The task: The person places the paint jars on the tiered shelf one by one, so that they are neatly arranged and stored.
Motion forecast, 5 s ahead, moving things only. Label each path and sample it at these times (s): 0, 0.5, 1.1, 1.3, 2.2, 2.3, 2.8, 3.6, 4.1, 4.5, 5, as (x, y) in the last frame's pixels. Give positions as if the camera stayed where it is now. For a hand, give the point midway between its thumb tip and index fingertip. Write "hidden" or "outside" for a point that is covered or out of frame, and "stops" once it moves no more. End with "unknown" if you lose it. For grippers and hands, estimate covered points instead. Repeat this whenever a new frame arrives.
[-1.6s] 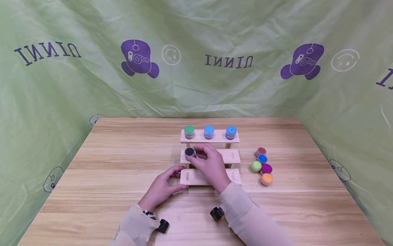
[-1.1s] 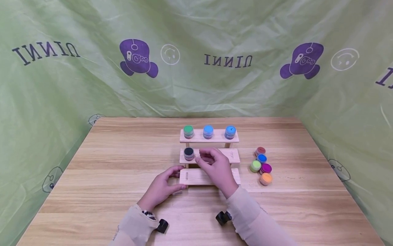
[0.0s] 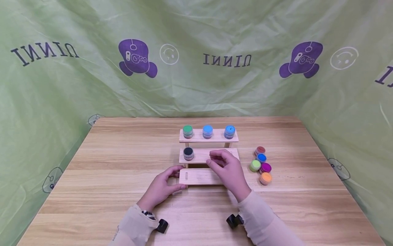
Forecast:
right hand: (208, 158) (214, 159) (226, 161) (231, 163) (246, 169) (247, 169) (254, 169) (263, 170) (265, 170) (267, 170) (268, 172)

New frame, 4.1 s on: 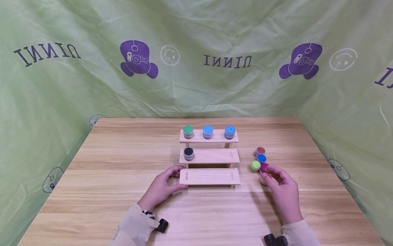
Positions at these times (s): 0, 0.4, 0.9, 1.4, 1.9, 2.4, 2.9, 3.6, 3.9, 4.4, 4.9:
orange-lidded paint jar: (265, 178) (265, 178) (265, 178) (266, 179) (265, 179) (265, 179) (266, 178) (266, 177) (264, 175) (259, 170) (252, 166)
right hand: (265, 171) (267, 171) (268, 173) (267, 175) (266, 176) (266, 177) (267, 175) (266, 174) (265, 171) (260, 168) (253, 163)

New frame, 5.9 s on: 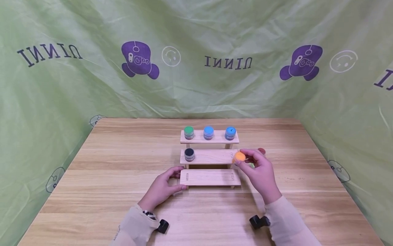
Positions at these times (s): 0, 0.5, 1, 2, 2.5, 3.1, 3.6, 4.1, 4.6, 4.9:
orange-lidded paint jar: (239, 159) (230, 156) (223, 156) (213, 154) stops
right hand: (238, 156) (230, 154) (223, 154) (212, 152) (211, 152) (210, 153) (209, 154) (211, 154) (218, 155) (222, 157)

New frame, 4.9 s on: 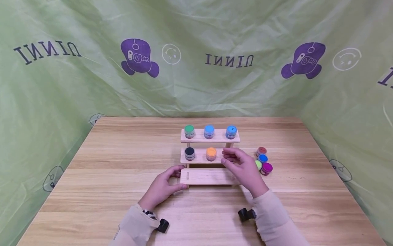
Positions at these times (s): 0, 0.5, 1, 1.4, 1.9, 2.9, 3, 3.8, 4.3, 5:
right hand: (223, 156) (229, 157) (240, 153) (251, 148) (257, 153) (268, 162) (268, 162) (267, 165) (266, 166) (268, 165)

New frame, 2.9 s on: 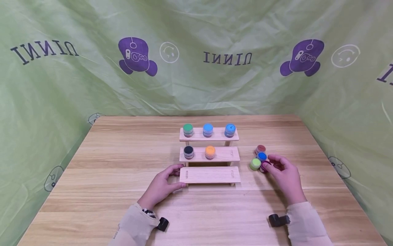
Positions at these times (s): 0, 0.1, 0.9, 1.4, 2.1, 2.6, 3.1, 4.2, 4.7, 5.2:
magenta-lidded paint jar: (266, 166) (266, 166) (266, 166) (266, 166) (267, 165) (268, 163) (267, 160) (253, 153) (245, 151) (237, 151)
right hand: (267, 160) (267, 160) (265, 162) (265, 164) (267, 162) (268, 159) (269, 157) (254, 151) (247, 149) (239, 150)

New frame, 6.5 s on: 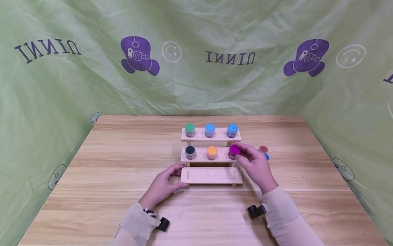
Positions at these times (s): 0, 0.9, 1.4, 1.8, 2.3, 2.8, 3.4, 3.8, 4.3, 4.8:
right hand: (236, 150) (241, 151) (248, 148) (253, 146) (259, 145) (263, 145) (263, 143) (264, 143) (263, 144) (261, 147)

